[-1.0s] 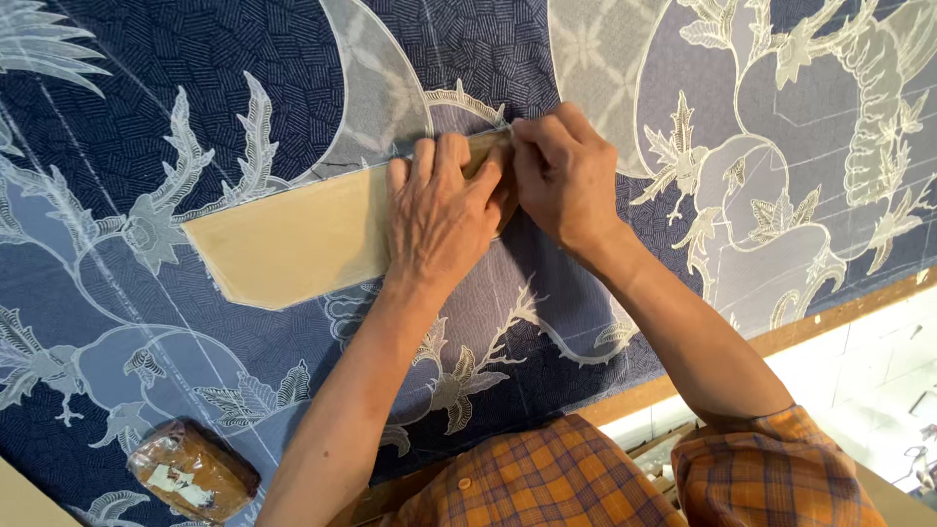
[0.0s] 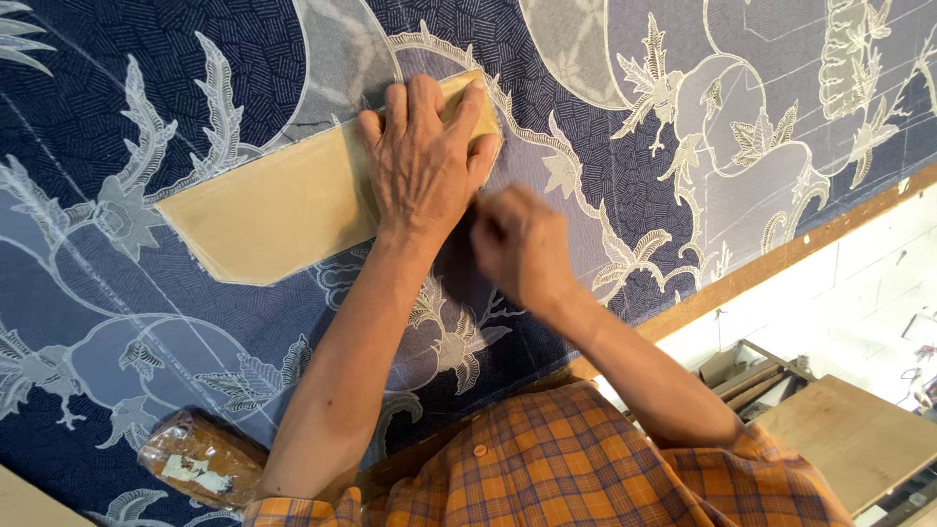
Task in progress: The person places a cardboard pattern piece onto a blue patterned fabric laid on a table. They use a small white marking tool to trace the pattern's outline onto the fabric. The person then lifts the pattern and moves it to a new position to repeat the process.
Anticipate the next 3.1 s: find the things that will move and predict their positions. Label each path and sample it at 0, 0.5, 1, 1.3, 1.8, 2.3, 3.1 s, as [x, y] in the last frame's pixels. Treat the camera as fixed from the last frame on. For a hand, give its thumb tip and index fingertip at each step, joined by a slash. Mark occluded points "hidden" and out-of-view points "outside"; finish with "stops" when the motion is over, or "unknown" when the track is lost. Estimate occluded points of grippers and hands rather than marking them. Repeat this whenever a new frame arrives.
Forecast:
short tan cardboard pattern piece with clipped corners: [337, 187] [389, 290] [420, 444] [434, 436] [515, 378] [450, 411] [469, 162]
small white marking chalk: [565, 236] [599, 307] [526, 311] hidden hidden hidden hidden
left hand: [495, 136]/[479, 84] [449, 251]/[430, 231] [440, 407]/[420, 397] [447, 424]/[428, 406] [403, 445]/[400, 421] [329, 459]/[328, 437] [391, 422]/[380, 392]
right hand: [485, 219]/[483, 209] [604, 303]/[598, 287] [541, 309]/[531, 306] [516, 367]/[522, 364] [622, 325]/[616, 331] [575, 363]/[571, 368] [592, 126]/[582, 134]

